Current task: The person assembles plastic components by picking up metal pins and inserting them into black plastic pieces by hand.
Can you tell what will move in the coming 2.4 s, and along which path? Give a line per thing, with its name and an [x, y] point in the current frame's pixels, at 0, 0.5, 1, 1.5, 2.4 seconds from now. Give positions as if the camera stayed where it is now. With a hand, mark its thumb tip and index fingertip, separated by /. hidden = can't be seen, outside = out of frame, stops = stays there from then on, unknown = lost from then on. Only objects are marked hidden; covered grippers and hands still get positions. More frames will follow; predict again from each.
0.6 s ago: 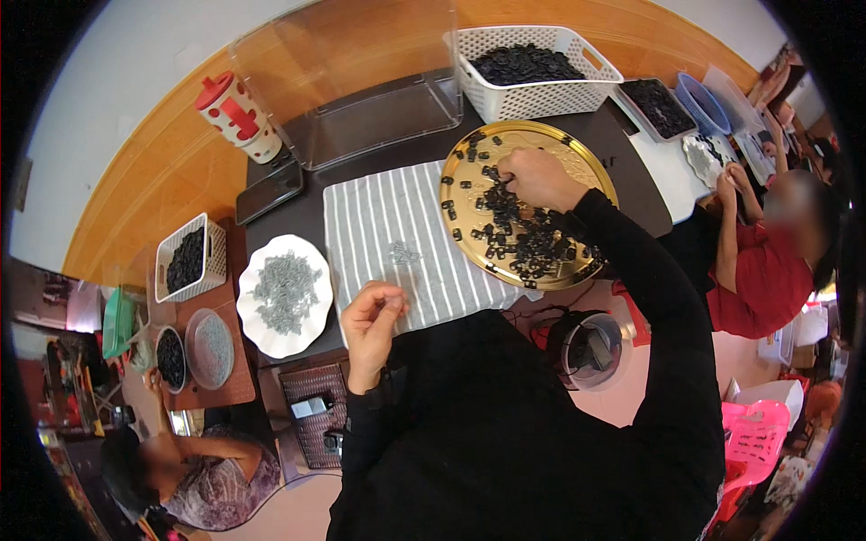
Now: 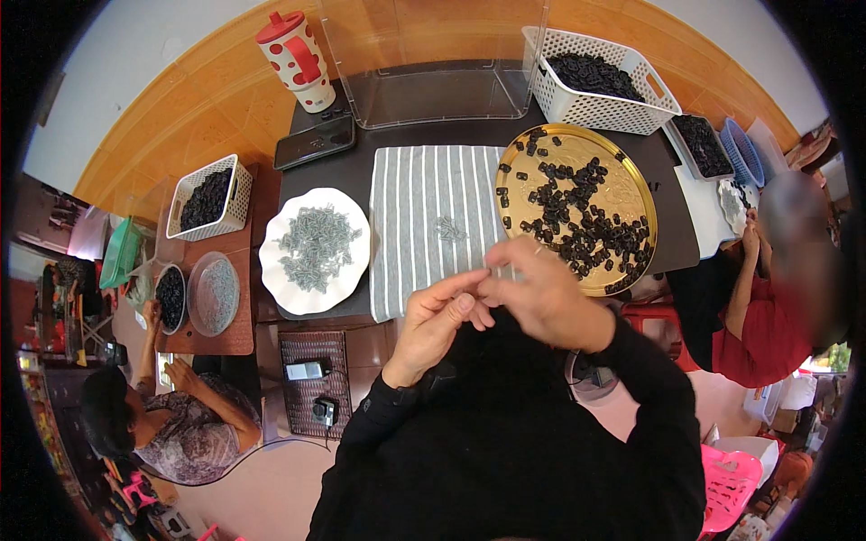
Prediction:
small black plastic piece: [507, 222] [507, 222] [511, 225] [474, 289] hidden
left hand: [469, 299]/[482, 278] [431, 269]/[432, 258] [424, 271]/[423, 255] [469, 296]/[473, 282] [437, 282]/[444, 269]
right hand: [506, 286]/[497, 281] [506, 262]/[497, 254] [520, 227]/[519, 224] [483, 291]/[480, 288] [493, 277]/[491, 272]

